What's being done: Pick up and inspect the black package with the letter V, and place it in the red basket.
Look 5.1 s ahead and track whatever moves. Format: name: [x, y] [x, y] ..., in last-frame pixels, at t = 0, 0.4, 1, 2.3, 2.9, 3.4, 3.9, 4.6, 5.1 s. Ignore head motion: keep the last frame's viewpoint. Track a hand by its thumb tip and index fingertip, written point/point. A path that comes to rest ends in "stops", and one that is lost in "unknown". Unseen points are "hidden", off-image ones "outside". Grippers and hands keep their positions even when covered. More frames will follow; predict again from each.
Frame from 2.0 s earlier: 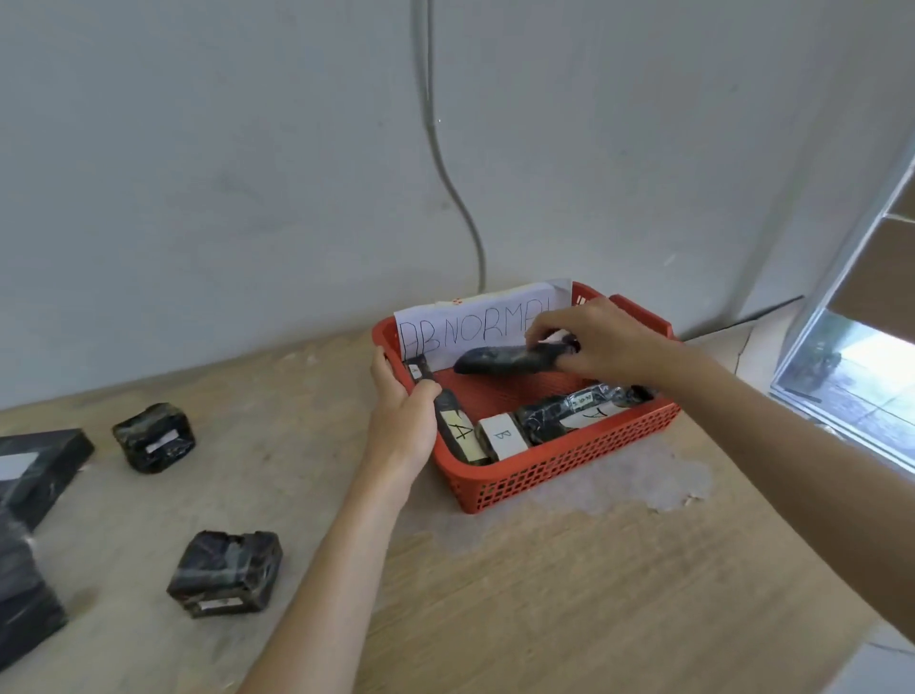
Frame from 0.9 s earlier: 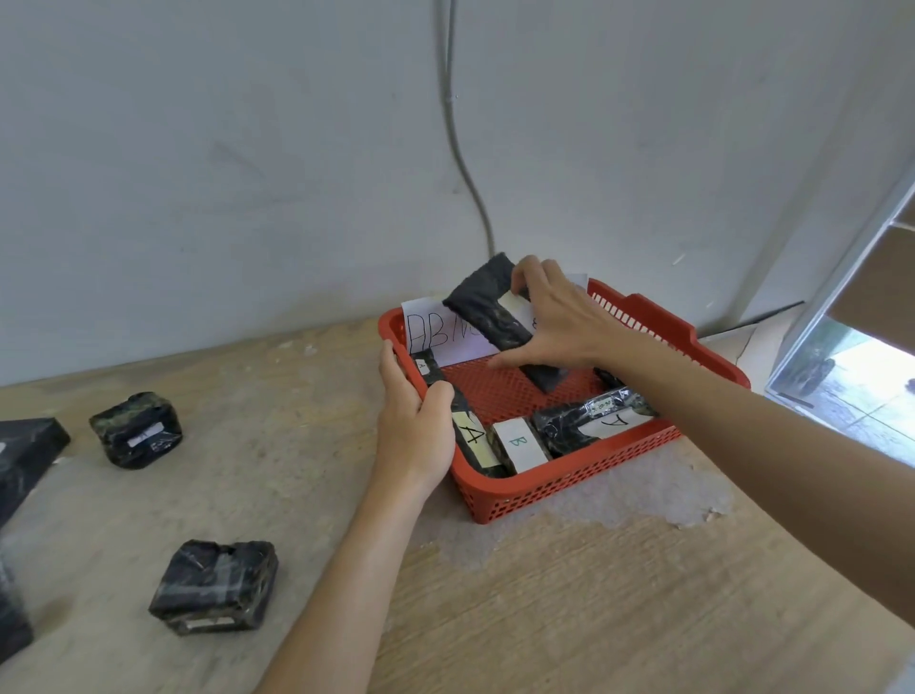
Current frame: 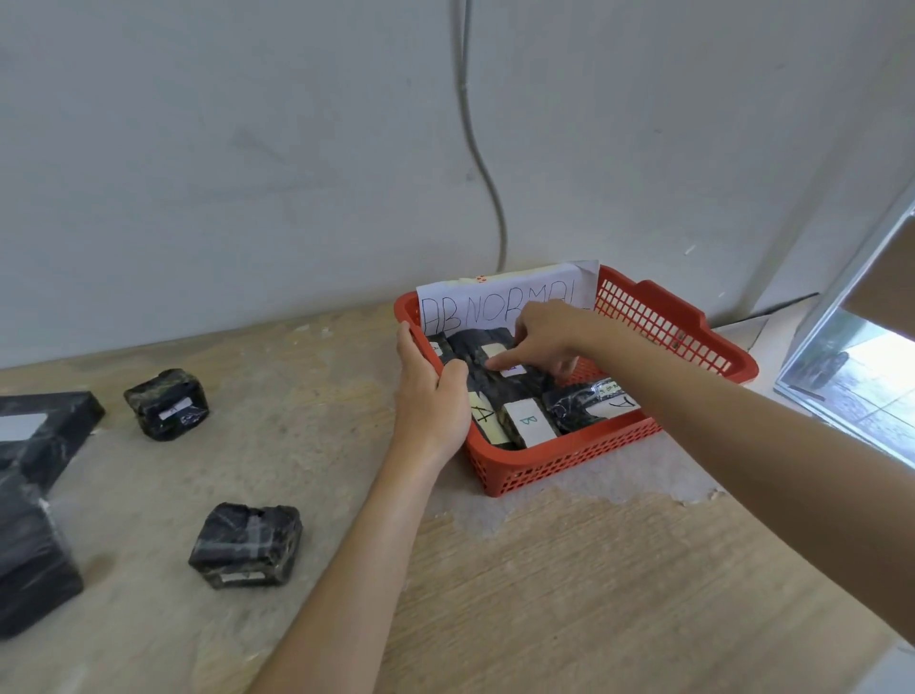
flat black package labeled B: [497, 366] [514, 356] stops
small black rectangular package: [246, 544] [246, 544] [203, 479] [218, 504] [223, 514] [214, 496] [219, 507] [226, 501] [214, 504]
left hand: [453, 360]/[403, 309] [333, 423]/[323, 356] [216, 506]/[186, 455] [207, 514]/[214, 483] [198, 496]/[213, 483] [173, 485]/[197, 457] [203, 503]/[206, 474] [208, 499]/[216, 475] [181, 487]/[203, 479]
right hand: [487, 368]/[530, 359] [316, 332]/[319, 322] [312, 476]/[289, 446] [240, 476]/[228, 493] [241, 478]/[232, 503] [241, 481]/[232, 456] [231, 483]/[228, 484] [245, 472]/[237, 477] [237, 483]/[227, 480]

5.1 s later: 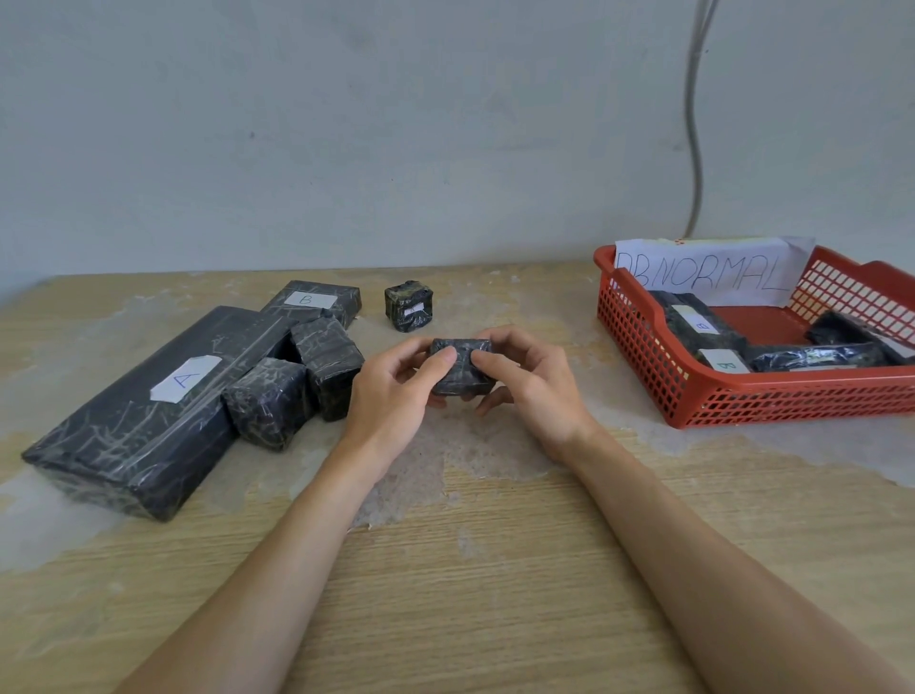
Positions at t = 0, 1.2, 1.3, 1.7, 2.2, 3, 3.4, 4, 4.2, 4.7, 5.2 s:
left hand: [449, 345]/[461, 344] [448, 353]/[457, 338] [448, 350]/[458, 340] [457, 361]/[464, 343] [450, 348]/[451, 307] [456, 355]/[464, 332] [457, 360]/[462, 332] [447, 335]/[467, 336] [458, 364]/[463, 335] [447, 350]/[457, 343] [453, 354]/[455, 344]
right hand: [478, 356]/[471, 352] [478, 348]/[465, 344] [472, 356]/[462, 345] [483, 343]/[469, 349] [482, 342]/[473, 328] [478, 347]/[472, 339] [477, 353]/[471, 338] [486, 340]/[467, 350] [487, 331]/[469, 342] [472, 360]/[464, 349] [472, 365]/[463, 349]

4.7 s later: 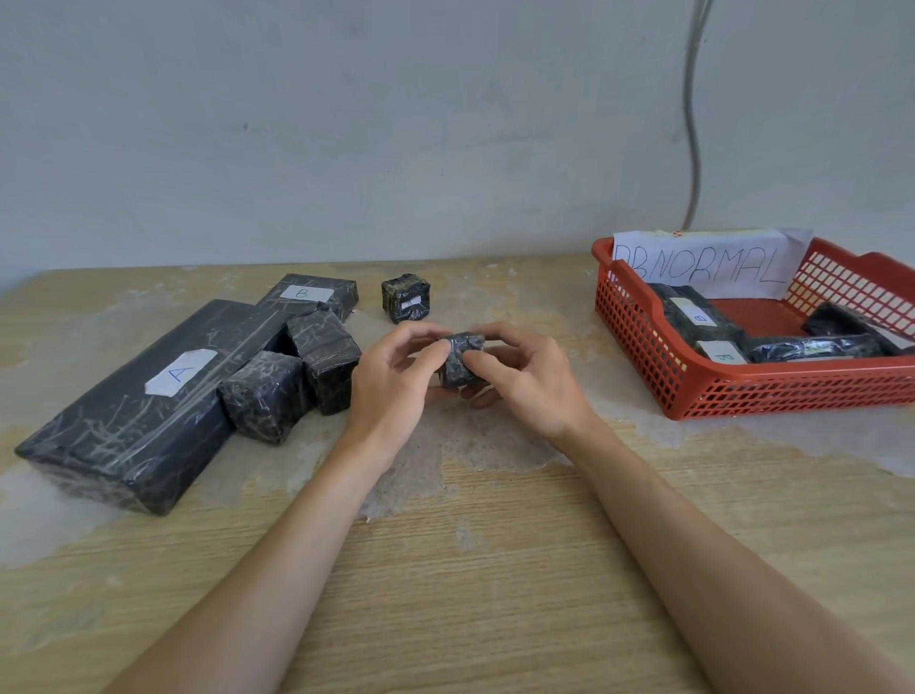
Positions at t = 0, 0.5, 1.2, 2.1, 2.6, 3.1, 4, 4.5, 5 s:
small black rectangular package: [460, 359] [460, 360] [459, 355] [463, 358] [459, 361] [463, 346] [651, 225] [847, 253] [817, 316]
left hand: [444, 342]/[454, 335] [451, 346]/[453, 337] [450, 344]/[452, 330] [450, 354]/[444, 350] [452, 352]/[446, 348] [466, 373]/[443, 319] [550, 349]/[544, 290] [797, 356]/[730, 315] [786, 367]/[723, 319]
right hand: [470, 352]/[462, 341] [470, 357]/[461, 341] [472, 344]/[462, 341] [474, 344]/[475, 338] [459, 358]/[470, 341] [473, 356]/[481, 330] [642, 226]/[676, 220] [836, 259]/[878, 222] [826, 322]/[775, 308]

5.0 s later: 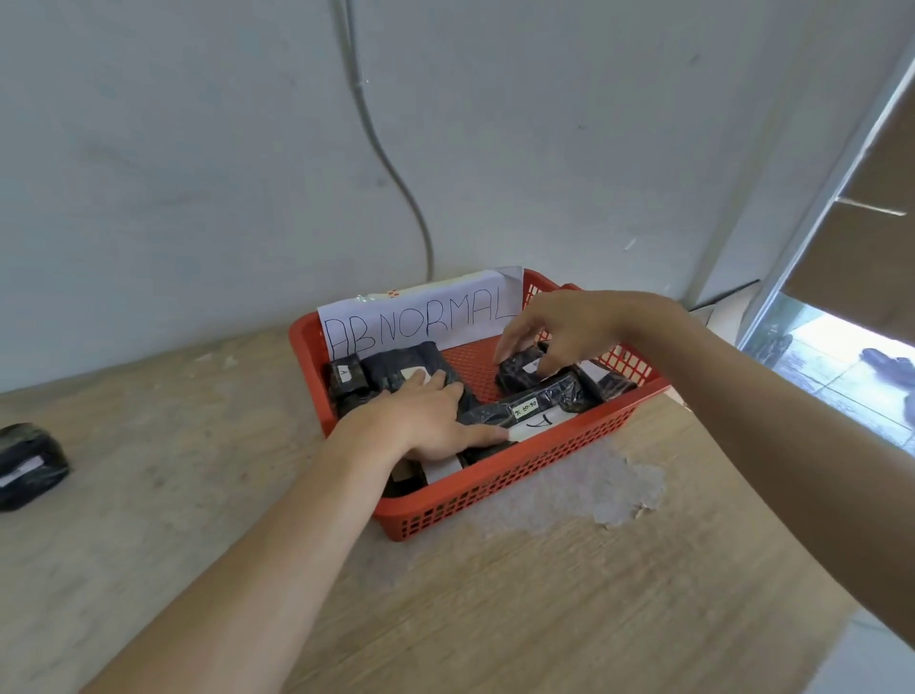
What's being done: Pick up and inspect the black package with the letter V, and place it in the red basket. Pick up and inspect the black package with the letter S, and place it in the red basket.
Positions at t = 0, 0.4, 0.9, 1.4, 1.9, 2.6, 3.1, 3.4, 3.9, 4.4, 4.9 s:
small black rectangular package: [523, 369] [519, 350] [533, 345] [521, 345] stops
small black cube package: [26, 465] [26, 465] [26, 465] [26, 465] [22, 473] [49, 554] [61, 537] [80, 546] [60, 567] [73, 565] [58, 576]
left hand: [507, 433]/[458, 376] [507, 433]/[458, 376] [507, 430]/[459, 379] [514, 407]/[460, 404] [11, 453]/[31, 391] outside outside outside outside outside outside
right hand: [537, 369]/[495, 360] [514, 326]/[498, 320] [519, 329]/[530, 321] [473, 315]/[463, 308] [160, 500]/[164, 471] [63, 509]/[66, 536] [35, 533]/[44, 522] [56, 547]/[62, 558] [31, 575]/[38, 555] [62, 582]/[45, 559] [28, 602]/[26, 565]

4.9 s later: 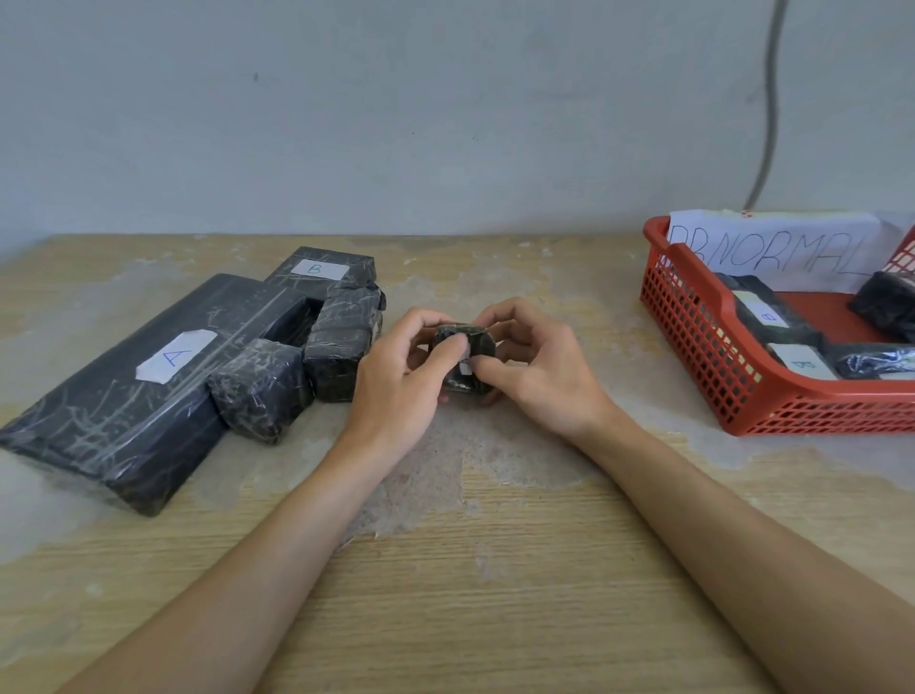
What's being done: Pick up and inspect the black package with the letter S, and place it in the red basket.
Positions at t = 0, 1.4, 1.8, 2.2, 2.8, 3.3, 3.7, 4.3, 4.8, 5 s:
small black cube package: [463, 358] [463, 344] [466, 347] [470, 339] [467, 345] [473, 344] [466, 339] [476, 351] stops
left hand: [460, 337]/[463, 327] [460, 348]/[460, 318] [457, 331]/[458, 316] [467, 325]/[458, 304] [461, 343]/[469, 329] [473, 347]/[469, 324] [474, 342]/[461, 312] [465, 342]/[466, 327] [475, 348]/[468, 335] [458, 337]/[461, 334]
right hand: [472, 360]/[477, 335] [490, 335]/[470, 327] [477, 350]/[474, 310] [482, 346]/[483, 315] [485, 346]/[487, 342] [490, 330]/[491, 336] [477, 358]/[496, 325] [484, 332]/[478, 317] [492, 329]/[479, 322] [480, 350]/[472, 320]

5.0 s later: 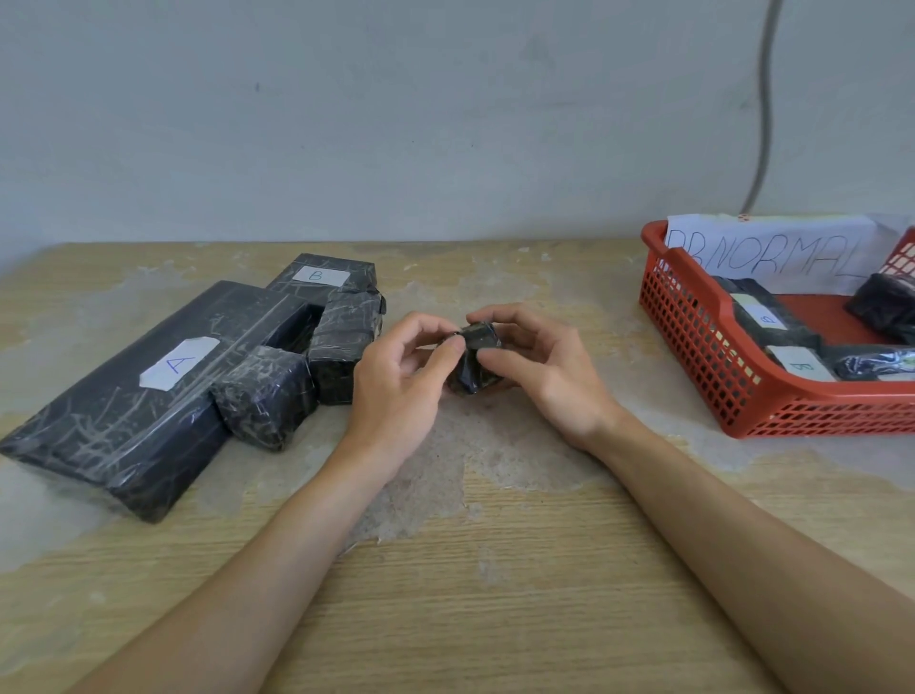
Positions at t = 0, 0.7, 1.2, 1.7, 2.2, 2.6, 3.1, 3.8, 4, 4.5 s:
small black cube package: [475, 356] [478, 344] [478, 347] [473, 347] [469, 347] [473, 345] [469, 352] [465, 348] [460, 343] [734, 157]
left hand: [459, 342]/[462, 338] [464, 335]/[452, 341] [467, 353]/[452, 351] [464, 347]/[444, 349] [470, 371]/[448, 323] [479, 356]/[467, 321] [470, 366]/[451, 331] [457, 369]/[442, 321] [449, 363]/[436, 316] [518, 397]/[522, 354]
right hand: [481, 354]/[473, 325] [499, 319]/[479, 318] [479, 365]/[474, 328] [481, 357]/[473, 322] [488, 334]/[481, 328] [492, 329]/[483, 323] [479, 357]/[479, 332] [485, 359]/[487, 311] [480, 363]/[484, 310] [730, 182]/[779, 154]

